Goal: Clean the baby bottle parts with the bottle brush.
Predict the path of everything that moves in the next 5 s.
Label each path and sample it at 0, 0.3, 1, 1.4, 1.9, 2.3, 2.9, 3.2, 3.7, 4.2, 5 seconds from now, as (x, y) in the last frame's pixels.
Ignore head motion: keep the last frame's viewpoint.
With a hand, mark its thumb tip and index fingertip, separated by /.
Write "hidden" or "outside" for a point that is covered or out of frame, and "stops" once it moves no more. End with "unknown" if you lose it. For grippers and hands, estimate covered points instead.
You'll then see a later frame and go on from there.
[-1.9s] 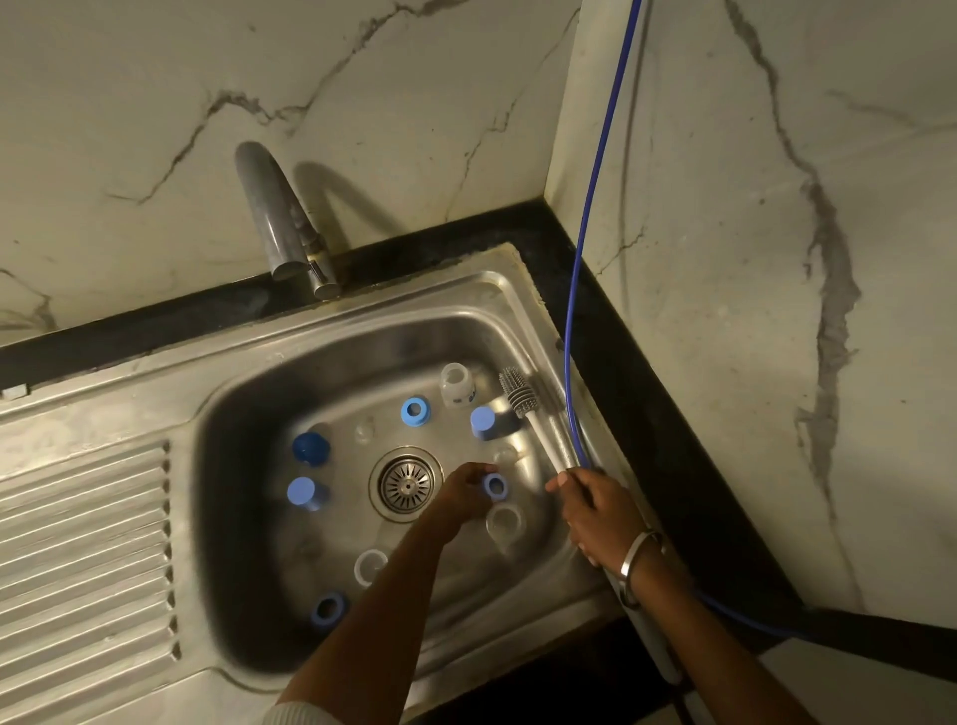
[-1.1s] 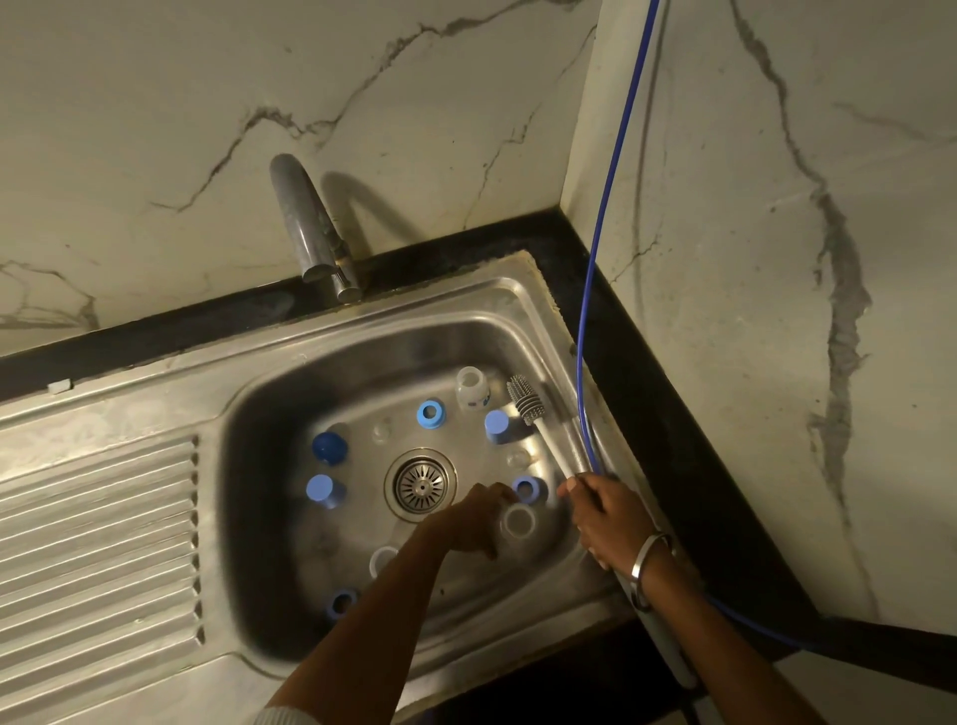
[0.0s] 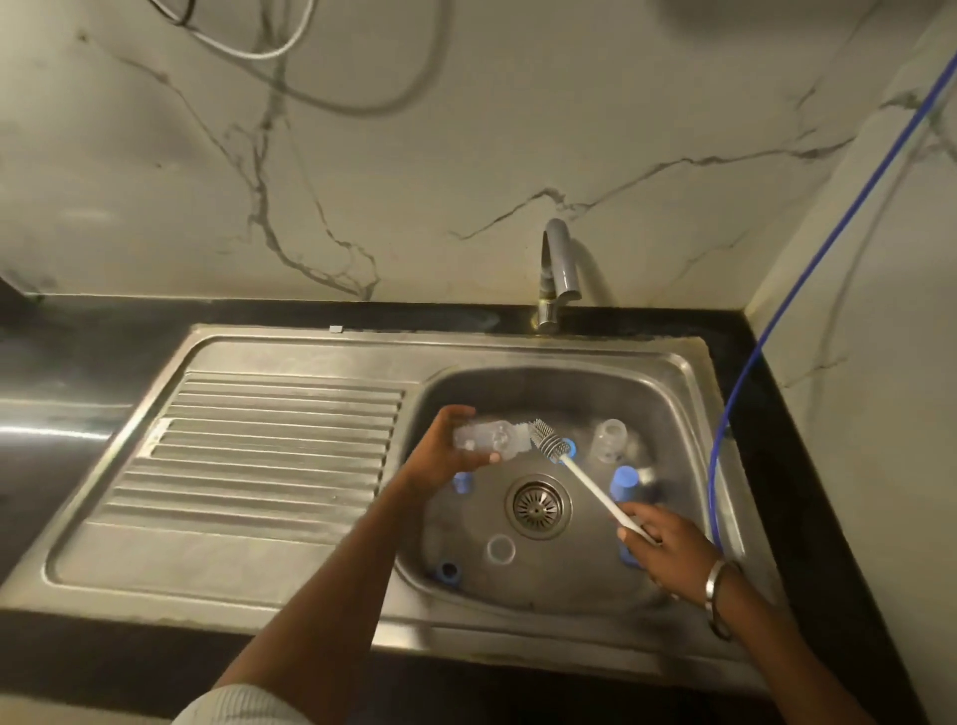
white bottle brush with grey bristles: (604, 498) (595, 512) (577, 529) (562, 522) (561, 513) (552, 512) (560, 515) (547, 518) (554, 516) (552, 524) (557, 507)
clear baby bottle: (492, 438) (477, 442) (502, 466) (495, 453) (489, 449) (478, 438) (486, 453) (477, 450) (487, 442) stops
left hand: (491, 463)/(473, 419) (471, 427)/(471, 429) (505, 442)/(510, 449) (489, 425)/(500, 438) (482, 421)/(496, 436) (469, 416)/(485, 430) (478, 427)/(491, 436) (467, 427)/(479, 441) (474, 419)/(488, 427) (480, 426)/(494, 440) (472, 422)/(491, 432)
right hand: (622, 529)/(611, 519) (615, 546)/(600, 532) (596, 560)/(578, 545) (586, 581)/(591, 548) (583, 547)/(593, 555) (578, 551)/(588, 568) (588, 543)/(592, 548) (572, 557)/(567, 546) (586, 532)/(583, 566) (568, 550)/(579, 565) (574, 534)/(572, 538)

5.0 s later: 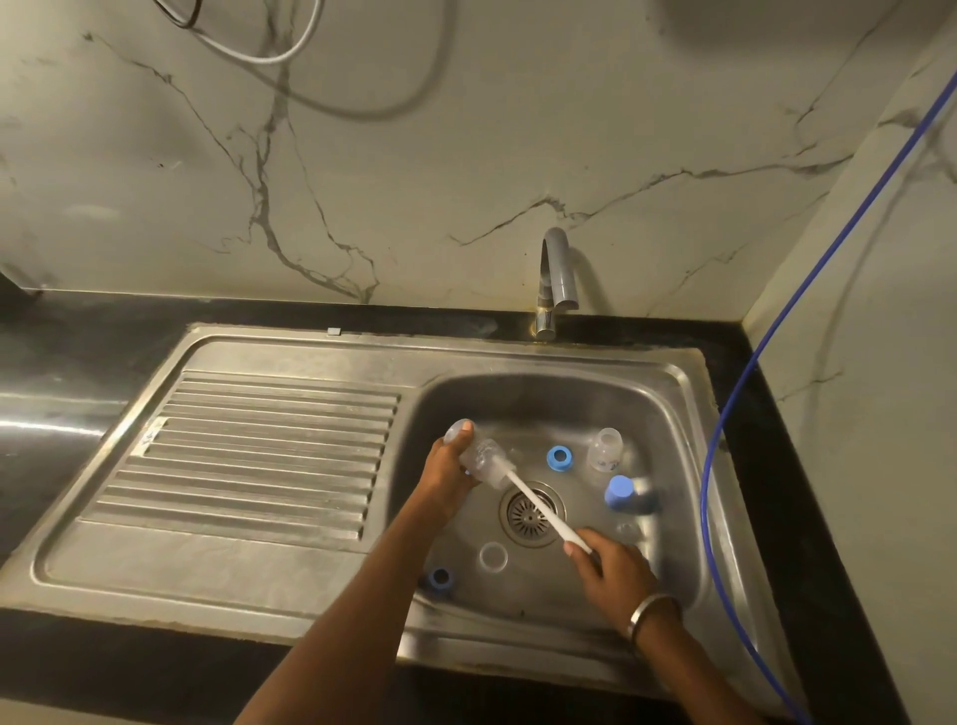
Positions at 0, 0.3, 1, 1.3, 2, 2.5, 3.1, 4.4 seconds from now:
white bottle brush with grey bristles: (550, 516) (542, 522) (544, 528) (554, 519) (545, 521) (555, 530) (568, 486) (569, 491)
clear baby bottle: (481, 456) (476, 454) (487, 454) (485, 458) (469, 444) (451, 426) (479, 439) (486, 440)
left hand: (468, 428)/(486, 439) (467, 429)/(482, 442) (477, 427)/(494, 440) (480, 430)/(499, 440) (457, 421)/(476, 435) (436, 401)/(438, 407) (473, 414)/(485, 427) (493, 426)/(501, 435)
right hand: (567, 543)/(565, 547) (562, 548)/(560, 556) (562, 554)/(561, 568) (570, 545)/(570, 554) (573, 558)/(570, 570) (580, 565)/(571, 576) (585, 520)/(583, 538) (588, 525)/(587, 542)

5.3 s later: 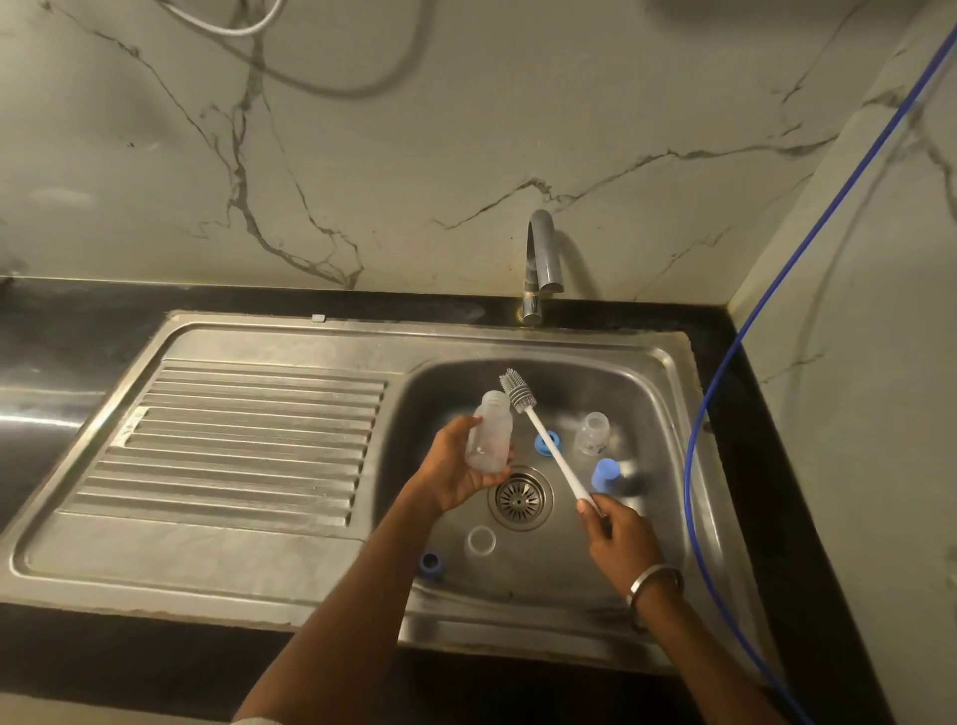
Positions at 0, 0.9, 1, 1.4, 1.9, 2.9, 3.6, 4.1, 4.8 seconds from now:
white bottle brush with grey bristles: (568, 474) (563, 480) (572, 478) (580, 476) (570, 487) (571, 482) (568, 506) (569, 510) (581, 488)
clear baby bottle: (489, 433) (479, 430) (484, 431) (487, 429) (477, 429) (484, 433) (474, 423) (479, 417) (490, 425)
left hand: (487, 421)/(505, 430) (470, 411)/(501, 428) (482, 411)/(504, 426) (478, 412)/(502, 424) (451, 411)/(499, 432) (473, 417)/(502, 436) (471, 410)/(492, 416) (473, 408)/(478, 401) (488, 425)/(501, 423)
right hand: (582, 500)/(580, 523) (580, 514)/(579, 529) (586, 510)/(582, 526) (592, 509)/(587, 522) (588, 521)/(585, 535) (591, 520)/(586, 525) (588, 538)/(584, 548) (591, 546)/(586, 551) (600, 520)/(594, 525)

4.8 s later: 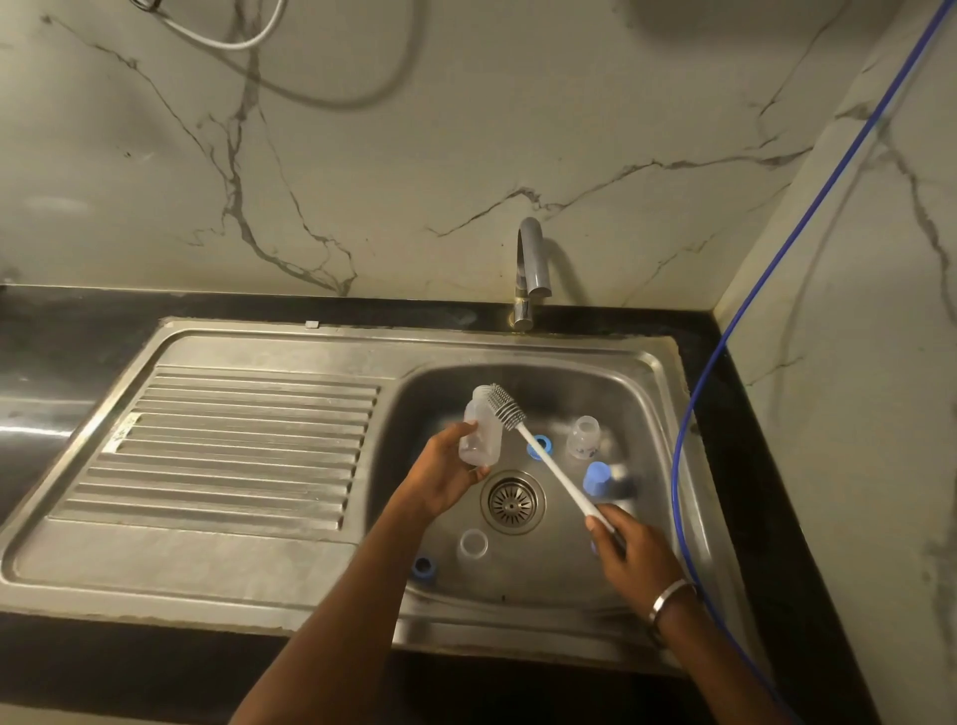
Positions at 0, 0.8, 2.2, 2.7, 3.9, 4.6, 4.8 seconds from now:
white bottle brush with grey bristles: (571, 489) (562, 503) (573, 492) (567, 506) (588, 500) (602, 504) (606, 510)
clear baby bottle: (481, 428) (470, 422) (491, 439) (461, 425) (498, 424) (522, 431) (519, 430)
left hand: (480, 427)/(492, 425) (458, 415)/(483, 420) (484, 432)/(493, 429) (469, 418)/(457, 421) (503, 417)/(488, 420) (525, 425)/(508, 424) (526, 426)/(497, 423)
right hand: (590, 520)/(584, 525) (582, 539)/(577, 540) (594, 526)/(588, 526) (584, 542)/(581, 551) (599, 534)/(594, 554) (614, 537)/(606, 547) (618, 548)/(609, 549)

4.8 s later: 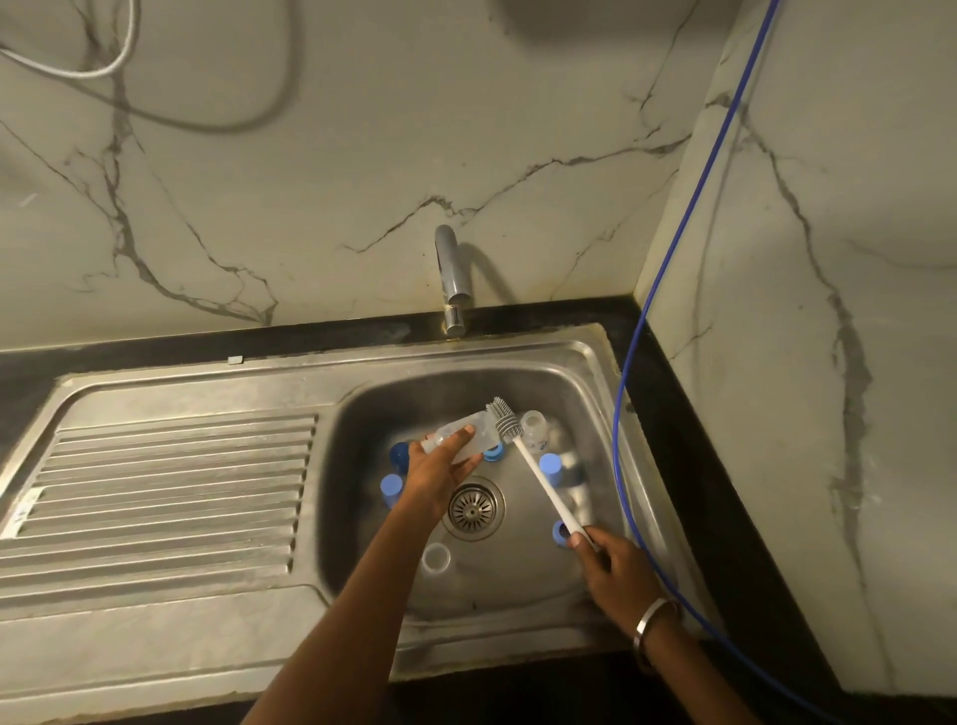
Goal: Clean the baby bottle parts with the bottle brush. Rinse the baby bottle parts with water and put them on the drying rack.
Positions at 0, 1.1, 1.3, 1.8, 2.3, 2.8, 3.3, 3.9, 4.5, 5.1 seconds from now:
white bottle brush with grey bristles: (556, 501) (702, 468) (691, 471) (689, 469) (693, 463) (688, 461) (691, 461) (688, 455) (680, 443) (680, 443)
clear baby bottle: (465, 437) (514, 467) (516, 472) (516, 491) (535, 509) (541, 521) (544, 534) (555, 557) (547, 560) (547, 560)
left hand: (470, 431)/(443, 433) (536, 485)/(501, 453) (539, 491)/(507, 458) (544, 520)/(520, 479) (550, 536)/(534, 492) (556, 551)/(544, 505) (552, 557)/(546, 512) (568, 580)/(556, 533) (566, 536)/(542, 512) (489, 464)/(487, 455)
right hand: (571, 536)/(564, 539) (707, 499)/(706, 501) (701, 499)/(710, 484) (696, 501)/(721, 478) (697, 492)/(709, 474) (683, 492)/(699, 467) (687, 496)/(700, 464) (684, 482)/(699, 454) (622, 420)/(616, 396) (527, 440)/(529, 407)

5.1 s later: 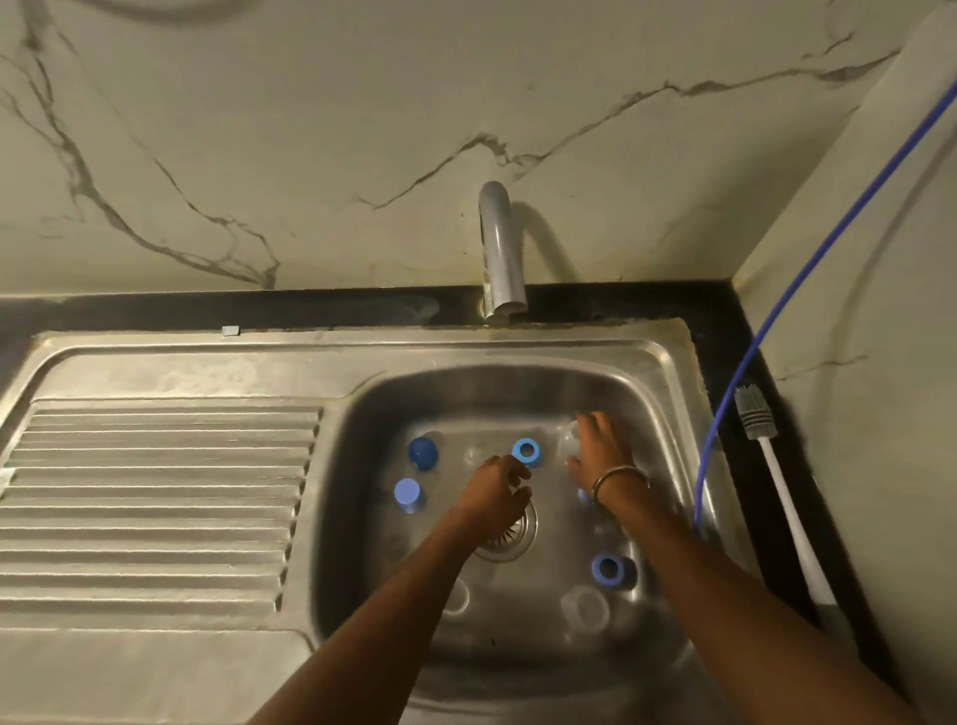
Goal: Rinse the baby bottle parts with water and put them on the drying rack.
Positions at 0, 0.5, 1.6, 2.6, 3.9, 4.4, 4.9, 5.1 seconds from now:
clear baby bottle: (573, 439) (554, 435) (493, 394) (495, 381) (510, 396) stops
left hand: (524, 484)/(522, 470) (514, 481)/(510, 443) (510, 419)/(485, 381) (509, 405)/(482, 376) (523, 418)/(504, 386) (527, 422)/(507, 388) stops
right hand: (572, 457)/(578, 415) (549, 448)/(552, 415) (468, 330)/(514, 268) (505, 317)/(519, 314) unknown

